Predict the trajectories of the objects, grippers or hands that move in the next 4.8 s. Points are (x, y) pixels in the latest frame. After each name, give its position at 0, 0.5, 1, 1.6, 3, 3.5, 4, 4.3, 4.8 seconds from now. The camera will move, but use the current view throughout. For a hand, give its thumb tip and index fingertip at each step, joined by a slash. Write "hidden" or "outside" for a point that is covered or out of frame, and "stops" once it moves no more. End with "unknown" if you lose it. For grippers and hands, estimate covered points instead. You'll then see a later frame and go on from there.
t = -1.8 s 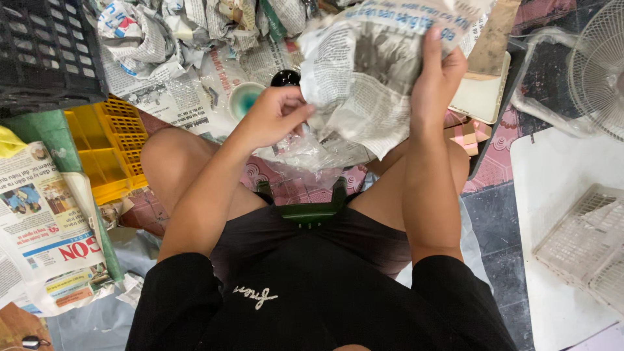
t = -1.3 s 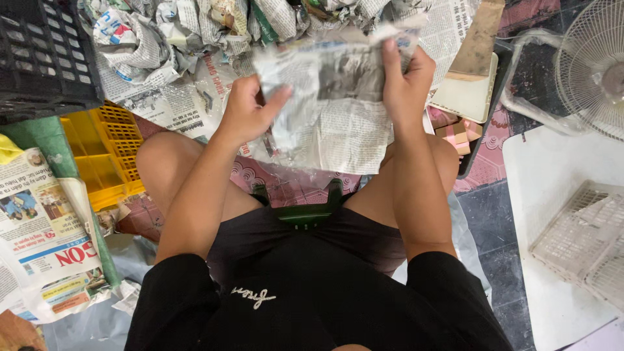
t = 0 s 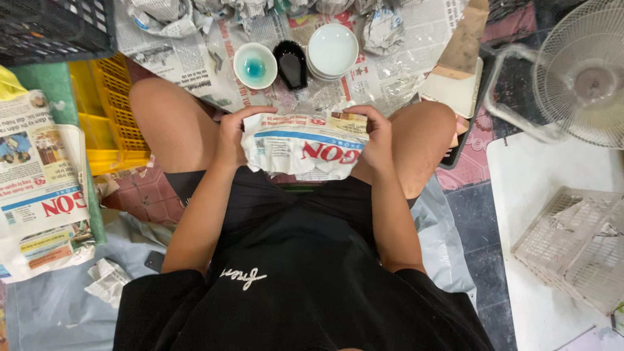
newspaper sheet: (305, 144) (315, 139) (306, 134) (312, 137) (318, 127) (308, 120) (307, 129) (317, 137) (309, 121)
left hand: (270, 133)/(273, 113) (267, 124)/(270, 127) (251, 122)/(271, 112) (277, 122)/(273, 108) (298, 133)/(300, 128) (290, 121)/(292, 122) (285, 113)/(283, 126) (294, 125)/(295, 132) (293, 119)/(292, 118)
right hand: (342, 128)/(347, 110) (345, 121)/(351, 118) (364, 120)/(351, 116) (340, 120)/(363, 89) (346, 118)/(359, 95) (328, 128)/(325, 119) (331, 124)/(327, 120) (347, 113)/(335, 113) (337, 125)/(335, 117)

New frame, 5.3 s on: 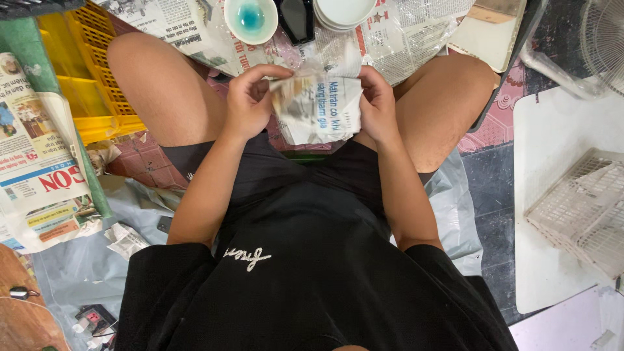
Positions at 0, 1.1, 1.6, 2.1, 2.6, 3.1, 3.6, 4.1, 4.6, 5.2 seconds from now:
newspaper sheet: (317, 99) (315, 106) (315, 94) (312, 90) (314, 80) (308, 104) (311, 106) (312, 92) (317, 97) (310, 97)
left hand: (279, 89)/(286, 74) (292, 88)/(292, 80) (299, 100)/(297, 83) (290, 85)/(290, 83) (284, 83)/(287, 80) (299, 101)/(296, 91) (304, 112)/(299, 105) (293, 89)/(291, 90) (285, 92)/(292, 84) (279, 84)/(286, 90)
right hand: (349, 87)/(345, 76) (332, 100)/(336, 65) (336, 87)/(338, 76) (336, 89)/(335, 81) (340, 86)/(335, 85) (329, 98)/(328, 94) (332, 99)/(331, 90) (336, 90)/(333, 89) (334, 91)/(336, 80) (342, 94)/(328, 90)

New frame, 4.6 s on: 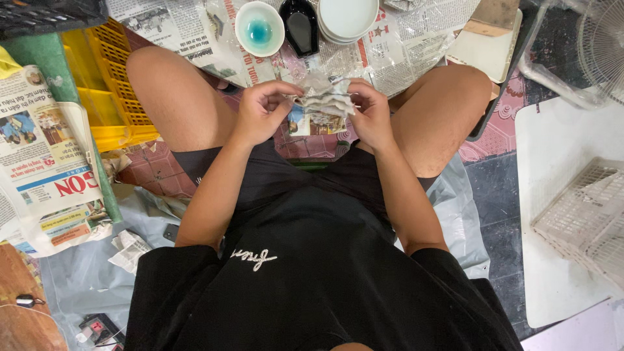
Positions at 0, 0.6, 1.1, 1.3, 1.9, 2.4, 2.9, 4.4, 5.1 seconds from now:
left hand: (289, 103)/(296, 95) (283, 96)/(290, 101) (299, 99)/(299, 89) (298, 100)/(299, 93) (304, 109)/(304, 97) (303, 103)/(301, 95) (306, 112)/(305, 98) (302, 100)/(302, 92) (307, 112)/(302, 101)
right hand: (337, 101)/(338, 91) (344, 104)/(331, 101) (331, 108)/(342, 86) (333, 103)/(335, 94) (323, 113)/(321, 101) (324, 112)/(324, 103) (328, 106)/(329, 98) (325, 109)/(323, 106) (325, 113)/(326, 95)

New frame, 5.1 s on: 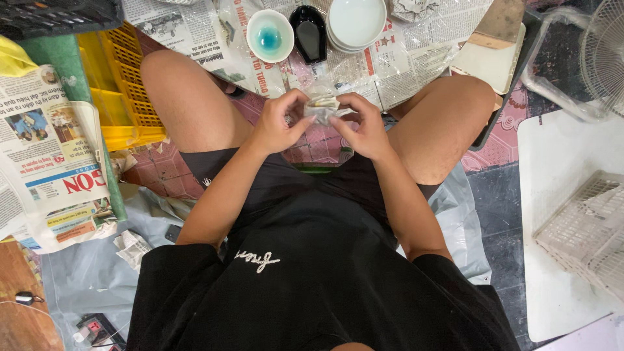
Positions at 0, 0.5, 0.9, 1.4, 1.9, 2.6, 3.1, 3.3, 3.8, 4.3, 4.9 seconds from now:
newspaper sheet: (323, 110) (324, 115) (320, 122) (323, 114) (322, 120) (114, 111) hidden hidden hidden hidden hidden
left hand: (314, 117)/(309, 107) (314, 121)/(316, 102) (302, 120)/(315, 118) (316, 117)/(319, 105) (312, 120)/(314, 113) (118, 120)/(82, 127) outside (188, 47)/outside (312, 80)/(318, 20) (332, 105)/(343, 64) (345, 118)/(359, 86)
right hand: (331, 119)/(332, 102) (332, 119)/(329, 112) (336, 121)/(324, 109) (330, 118)/(328, 101) (327, 121)/(325, 113) (270, 185)/(261, 143) (248, 195)/(225, 171) (273, 157)/(255, 123) (349, 91)/(351, 54) (429, 16)/outside (397, 41)/(412, 10)

